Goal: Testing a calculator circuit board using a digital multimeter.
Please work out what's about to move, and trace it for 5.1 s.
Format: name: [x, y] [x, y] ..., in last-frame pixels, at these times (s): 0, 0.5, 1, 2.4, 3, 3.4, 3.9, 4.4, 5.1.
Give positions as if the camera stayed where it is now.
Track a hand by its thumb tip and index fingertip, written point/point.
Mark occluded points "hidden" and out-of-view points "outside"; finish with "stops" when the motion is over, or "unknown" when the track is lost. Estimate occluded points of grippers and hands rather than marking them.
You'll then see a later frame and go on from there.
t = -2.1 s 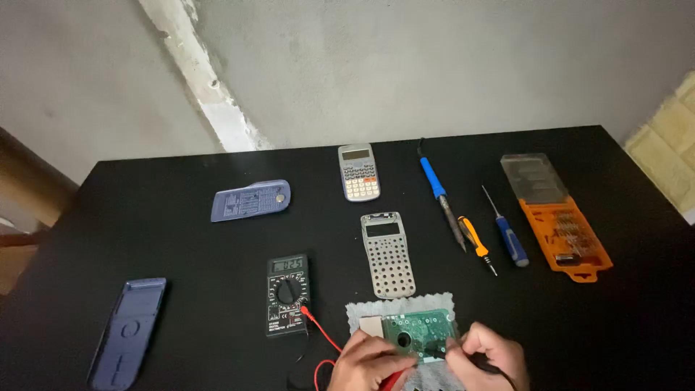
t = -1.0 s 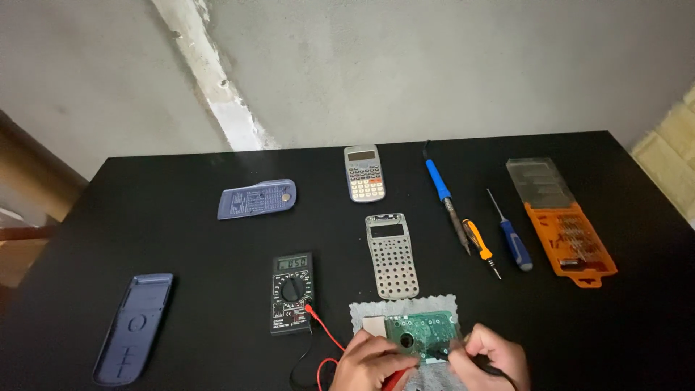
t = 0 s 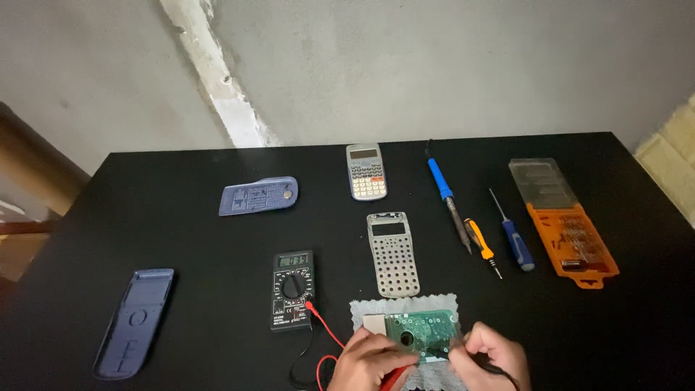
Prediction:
red multimeter probe: [393, 378] [391, 379] [393, 376] [389, 380] [384, 380] [394, 352] stops
black multimeter probe: [458, 355] [458, 355] [459, 353] [458, 356] [469, 337] [461, 338] [459, 344] stops
left hand: [409, 371]/[417, 362] [409, 372]/[417, 363] [409, 370]/[417, 360] [409, 370]/[416, 361] [410, 369]/[409, 360] [409, 350]/[413, 330] [411, 357]/[414, 341] stops
right hand: [455, 351]/[468, 366] [455, 353]/[466, 366] [455, 351]/[469, 366] [453, 350]/[469, 367] [478, 333]/[464, 333] [450, 341]/[452, 337] [449, 346]/[452, 350] stops

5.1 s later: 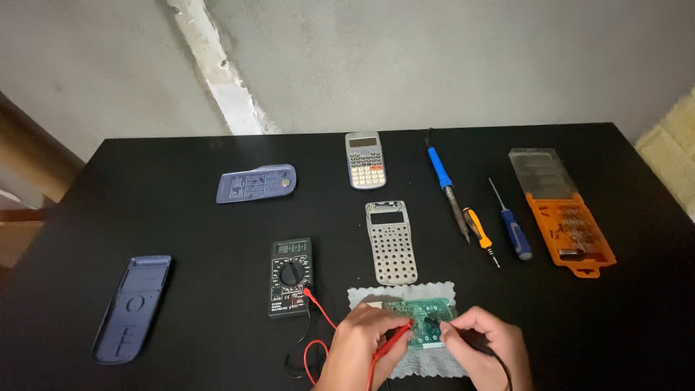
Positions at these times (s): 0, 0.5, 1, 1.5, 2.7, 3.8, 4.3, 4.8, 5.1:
red multimeter probe: [393, 341] [393, 340] [393, 341] [391, 342] [376, 352] [380, 340] [383, 335] stops
black multimeter probe: [456, 332] [457, 331] [457, 331] [457, 331] [444, 345] [441, 338] stops
left hand: [407, 343]/[410, 329] [408, 342]/[410, 329] [407, 343]/[411, 331] [407, 342]/[408, 327] [393, 352]/[394, 340] [393, 341]/[391, 330] [392, 336]/[391, 331] stops
right hand: [447, 336]/[448, 341] [447, 338]/[448, 341] [447, 337]/[448, 342] [447, 333]/[450, 337] [433, 348]/[437, 346] [431, 345]/[434, 342] [428, 339]/[434, 338] stops

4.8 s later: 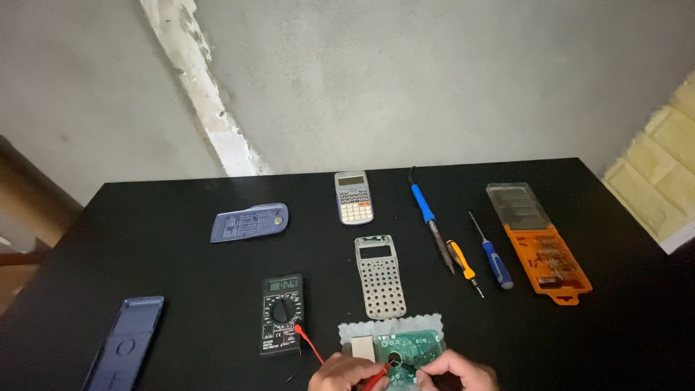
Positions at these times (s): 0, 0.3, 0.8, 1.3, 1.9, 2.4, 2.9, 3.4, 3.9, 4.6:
red multimeter probe: [375, 379] [374, 381] [369, 385] outside [360, 388] stops
black multimeter probe: [431, 376] [431, 376] [430, 375] [439, 377] [436, 365] stops
left hand: [385, 378]/[382, 376] [384, 378]/[382, 375] [381, 385]/[381, 375] outside/[376, 388] [376, 389]/[379, 378] stops

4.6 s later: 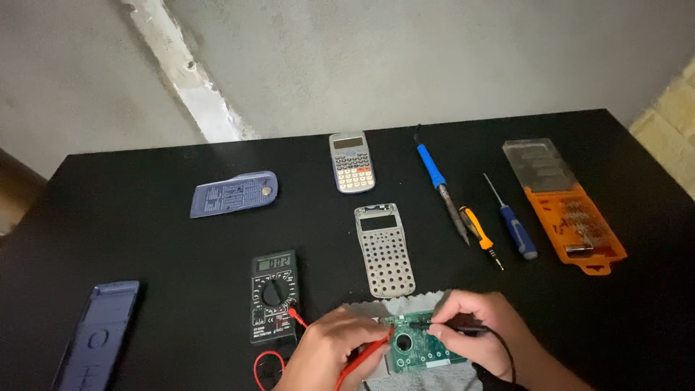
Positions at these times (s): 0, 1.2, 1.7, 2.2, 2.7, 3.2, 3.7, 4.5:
red multimeter probe: [367, 353] [365, 350] [365, 353] [378, 381] stops
black multimeter probe: [447, 328] [448, 324] [460, 319] [476, 341] stops
left hand: [380, 355]/[389, 338] [380, 356]/[386, 343] [380, 359]/[385, 341] [398, 385]/[407, 369] stops
right hand: [435, 339]/[437, 336] [441, 338]/[438, 334] [450, 329]/[439, 323] [446, 344]/[463, 352] stops

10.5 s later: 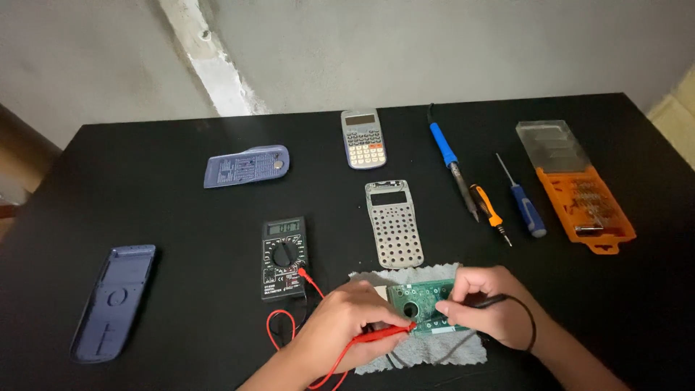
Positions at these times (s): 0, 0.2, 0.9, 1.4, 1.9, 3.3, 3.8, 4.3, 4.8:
left hand: [398, 341]/[406, 330] [399, 343]/[407, 330] [401, 337]/[407, 322] [400, 335]/[408, 323] [401, 336]/[407, 324] [402, 333]/[409, 317] stops
right hand: [443, 310]/[458, 316] [443, 312]/[457, 317] [445, 302]/[458, 310] [445, 304]/[458, 310] [445, 304]/[458, 310] [445, 300]/[460, 307] [445, 302]/[460, 308] [444, 301]/[460, 308] [450, 296]/[466, 304]

